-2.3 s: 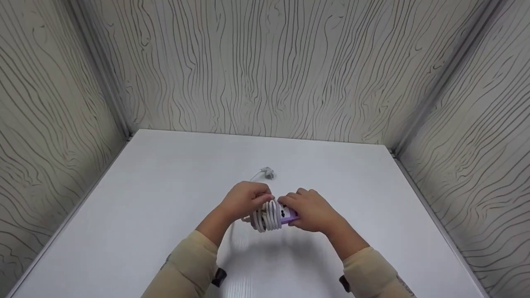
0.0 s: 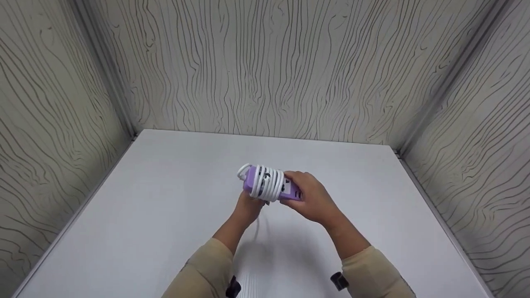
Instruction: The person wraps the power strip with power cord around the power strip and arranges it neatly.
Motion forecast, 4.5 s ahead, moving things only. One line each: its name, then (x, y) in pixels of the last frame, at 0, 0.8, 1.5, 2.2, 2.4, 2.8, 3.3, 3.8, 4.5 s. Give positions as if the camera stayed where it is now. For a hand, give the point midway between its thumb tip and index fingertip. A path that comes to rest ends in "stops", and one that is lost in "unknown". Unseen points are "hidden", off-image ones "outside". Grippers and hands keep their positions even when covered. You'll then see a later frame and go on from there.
purple power strip with white cord: (272, 185) (270, 176) (288, 162) (301, 161) (300, 165) (298, 171) (293, 178) (280, 201) (270, 221)
left hand: (276, 200) (279, 199) (285, 199) (289, 201) (287, 203) (287, 206) (283, 205) (281, 200) (278, 200)
right hand: (287, 194) (290, 186) (305, 176) (317, 177) (316, 179) (316, 184) (310, 191) (296, 207) (286, 225)

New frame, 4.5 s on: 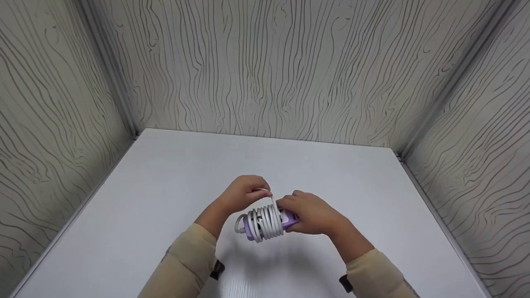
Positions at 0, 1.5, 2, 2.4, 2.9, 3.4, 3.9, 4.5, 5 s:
purple power strip with white cord: (270, 222) (269, 192) (272, 177) (276, 175) (283, 171) (288, 173) (282, 185) (281, 211) (271, 225)
right hand: (286, 227) (285, 201) (289, 189) (294, 189) (301, 184) (306, 186) (302, 195) (290, 213) (288, 228)

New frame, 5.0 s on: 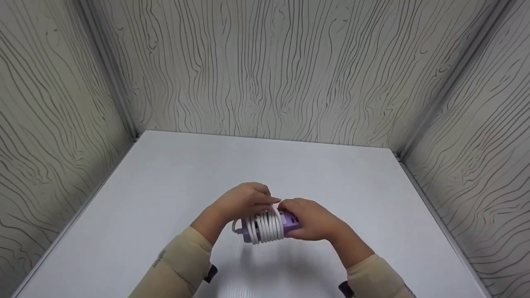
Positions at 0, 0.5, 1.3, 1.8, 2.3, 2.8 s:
purple power strip with white cord: (270, 225) (264, 227) (270, 198) (277, 194) (270, 209) hidden
right hand: (287, 229) (279, 232) (287, 209) (291, 204) (285, 218) unknown

